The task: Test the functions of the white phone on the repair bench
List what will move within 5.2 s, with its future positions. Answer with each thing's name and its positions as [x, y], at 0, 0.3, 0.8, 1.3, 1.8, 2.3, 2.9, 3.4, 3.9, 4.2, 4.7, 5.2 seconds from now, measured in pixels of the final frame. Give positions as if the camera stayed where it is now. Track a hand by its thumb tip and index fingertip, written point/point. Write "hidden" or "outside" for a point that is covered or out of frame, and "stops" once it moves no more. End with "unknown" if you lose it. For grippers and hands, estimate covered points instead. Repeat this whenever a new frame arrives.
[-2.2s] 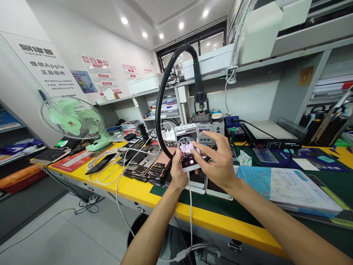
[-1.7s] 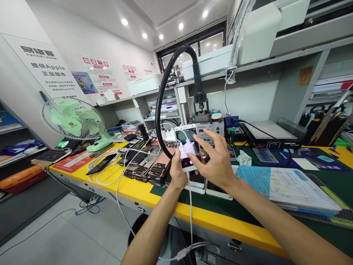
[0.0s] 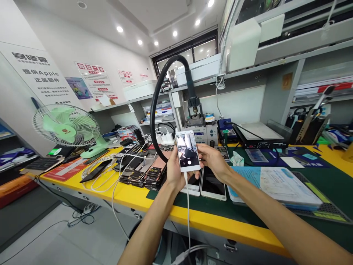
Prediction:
white smartphone: [188, 151] [194, 151] [205, 147] stops
left hand: [179, 146]/[197, 145] [186, 147]/[201, 146] [198, 141]/[212, 146] [199, 139]/[214, 142] [200, 139]/[213, 144] [200, 138]/[215, 144] [198, 137]/[213, 140] stops
right hand: [197, 147]/[193, 150] [196, 149]/[195, 137] [209, 139]/[206, 135] [208, 145]/[205, 141] [204, 147]/[203, 140] [202, 143]/[205, 130] [204, 142]/[202, 133] [205, 142]/[199, 140] [204, 143]/[202, 132] [204, 145]/[202, 131] [205, 144]/[202, 132] [206, 140]/[201, 136]

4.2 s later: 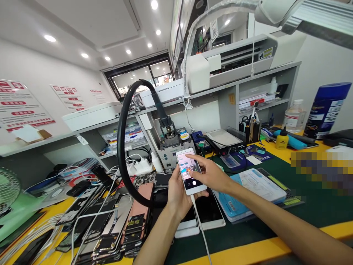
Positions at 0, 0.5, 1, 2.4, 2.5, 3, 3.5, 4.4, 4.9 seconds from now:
right hand: [191, 172]/[185, 155] [191, 170]/[184, 156] [191, 165]/[184, 160] [188, 171]/[183, 165] [189, 172]/[184, 169] [191, 173]/[191, 150] [193, 171]/[188, 163] [192, 173]/[189, 169] [193, 172]/[191, 170]

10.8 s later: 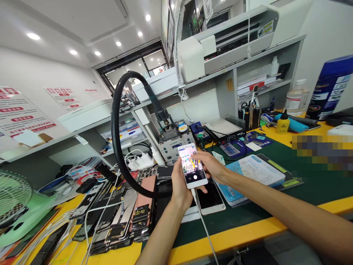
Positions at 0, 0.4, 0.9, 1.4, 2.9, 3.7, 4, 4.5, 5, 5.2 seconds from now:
right hand: [190, 156]/[190, 160] [187, 161]/[187, 159] [191, 161]/[188, 160] [188, 163]/[188, 159] [198, 170]/[189, 159] [195, 163]/[187, 158] [193, 161]/[187, 159] [192, 154]/[187, 160] [191, 152]/[187, 160] [191, 151]/[186, 160]

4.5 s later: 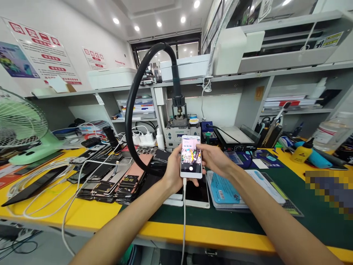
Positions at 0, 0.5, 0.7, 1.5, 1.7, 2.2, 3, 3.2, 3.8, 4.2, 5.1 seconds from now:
white smartphone: [191, 157] [192, 157] [191, 157] [191, 157] [190, 156] [191, 156] [191, 157] [190, 155] [188, 152] [175, 166] [116, 213]
left hand: [184, 145]/[202, 149] [185, 145]/[202, 150] [185, 145]/[202, 151] [183, 145]/[199, 148] [180, 145]/[198, 146] [181, 145]/[198, 146] [181, 145]/[199, 145] [179, 144]/[199, 145] [181, 141]/[198, 144] [164, 158]/[185, 158] [122, 213]/[134, 206]
right hand: [195, 144]/[188, 149] [195, 142]/[188, 149] [196, 142]/[187, 149] [197, 139]/[187, 151] [196, 140]/[190, 152] [194, 143]/[193, 153] [195, 143]/[192, 153] [190, 149]/[189, 149] [190, 150]/[188, 147] [185, 163]/[176, 154] [177, 171]/[170, 165]

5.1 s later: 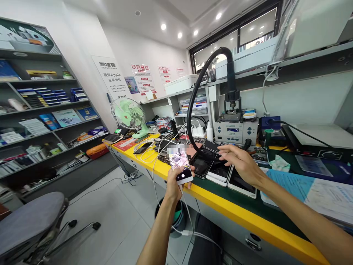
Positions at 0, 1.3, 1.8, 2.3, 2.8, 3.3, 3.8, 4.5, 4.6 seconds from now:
white smartphone: [180, 166] [198, 174] [211, 190] [184, 196] [175, 189] [181, 181] [187, 184] [205, 208] [210, 211]
left hand: [184, 166]/[190, 167] [204, 178]/[213, 181] [223, 208]/[234, 204] [189, 199]/[198, 198] [179, 193]/[187, 183] [183, 182]/[192, 183] [191, 188]/[199, 187] [212, 218]/[222, 223] [217, 221]/[230, 229]
right hand: [222, 152]/[217, 149] [221, 155]/[215, 155] [227, 150]/[221, 156] [229, 150]/[224, 157] [229, 150]/[224, 158] [228, 150]/[225, 159] [229, 150]/[225, 159] [239, 145]/[236, 153] [249, 149]/[244, 159]

